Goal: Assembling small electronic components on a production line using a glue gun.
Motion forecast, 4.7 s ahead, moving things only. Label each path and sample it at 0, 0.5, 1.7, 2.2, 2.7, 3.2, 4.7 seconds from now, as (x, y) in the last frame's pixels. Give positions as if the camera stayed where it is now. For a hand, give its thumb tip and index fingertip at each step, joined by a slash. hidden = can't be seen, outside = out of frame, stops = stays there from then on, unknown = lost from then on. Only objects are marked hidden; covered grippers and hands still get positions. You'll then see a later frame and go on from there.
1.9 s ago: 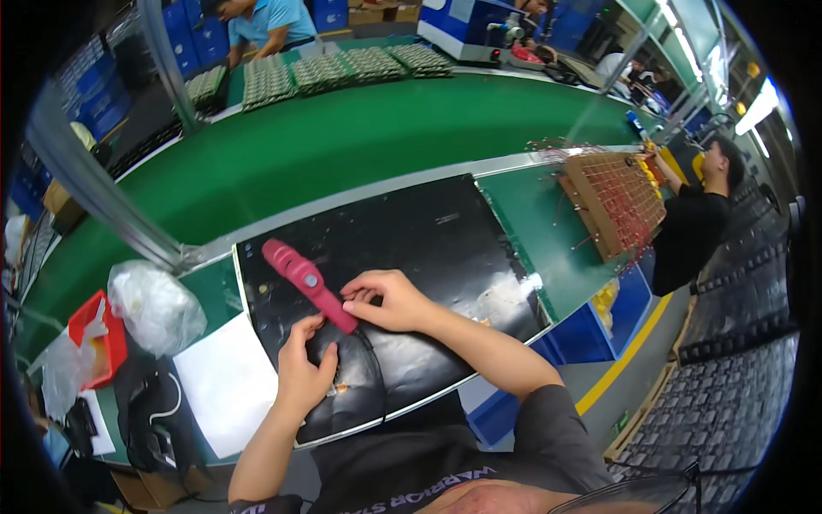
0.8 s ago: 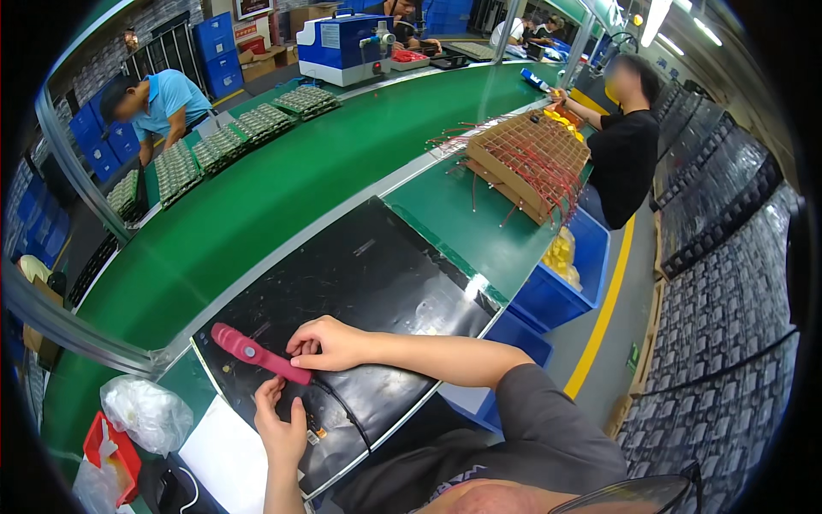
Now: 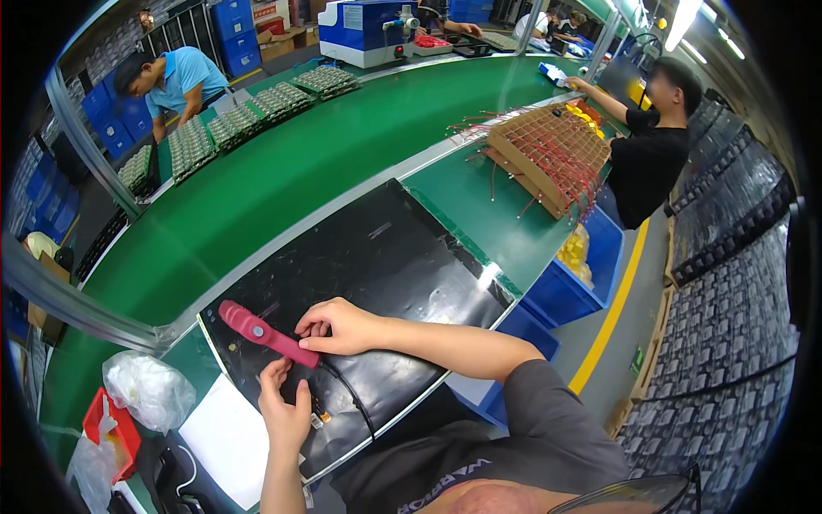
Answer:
left hand: (302, 383)/(283, 360) (302, 383)/(282, 361) (302, 384)/(281, 360) (301, 383)/(281, 361) (299, 386)/(281, 366) (316, 386)/(309, 373) (292, 382)/(287, 374)

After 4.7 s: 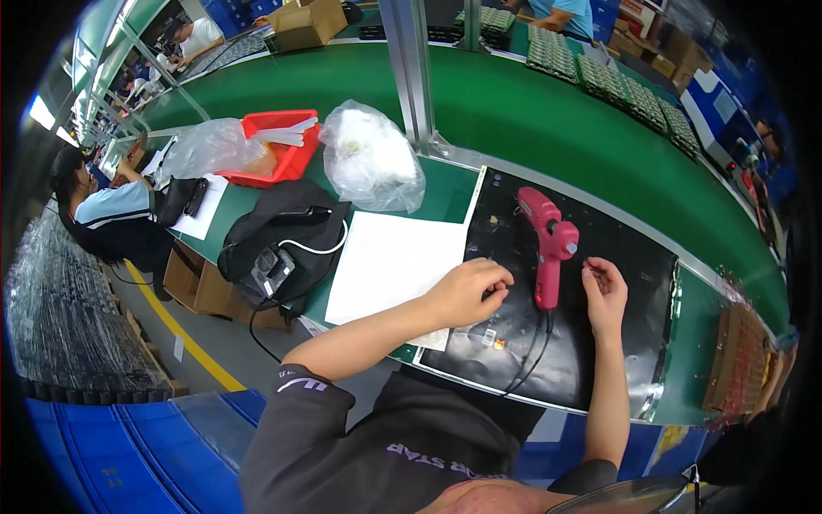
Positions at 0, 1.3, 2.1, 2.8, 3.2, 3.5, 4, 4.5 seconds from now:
left hand: (503, 292)/(508, 283) (504, 296)/(510, 285) (493, 290)/(499, 281) (489, 291)/(496, 283) (486, 289)/(493, 281) (485, 288)/(493, 281) (484, 291)/(494, 283) (494, 298)/(502, 288)
right hand: (585, 270)/(589, 260) (580, 275)/(583, 263) (569, 271)/(573, 260) (564, 272)/(568, 263) stops

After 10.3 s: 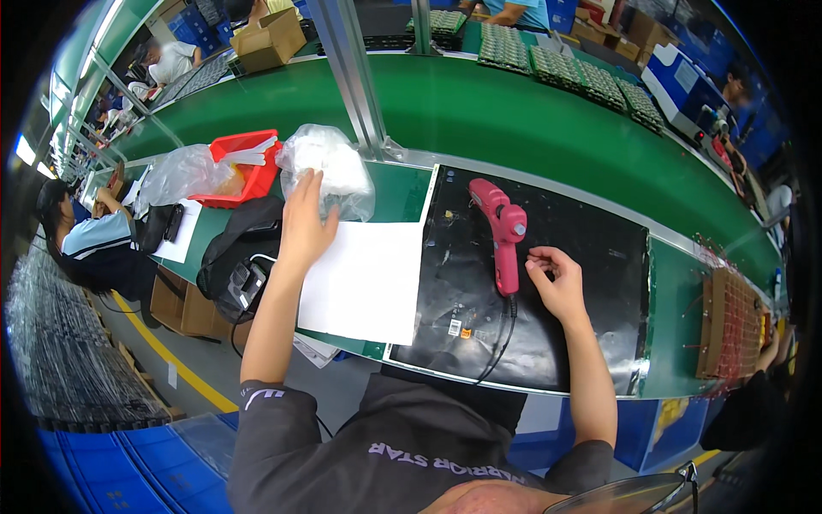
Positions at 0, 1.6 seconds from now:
left hand: (333, 211)/(321, 177) (459, 311)/(461, 305)

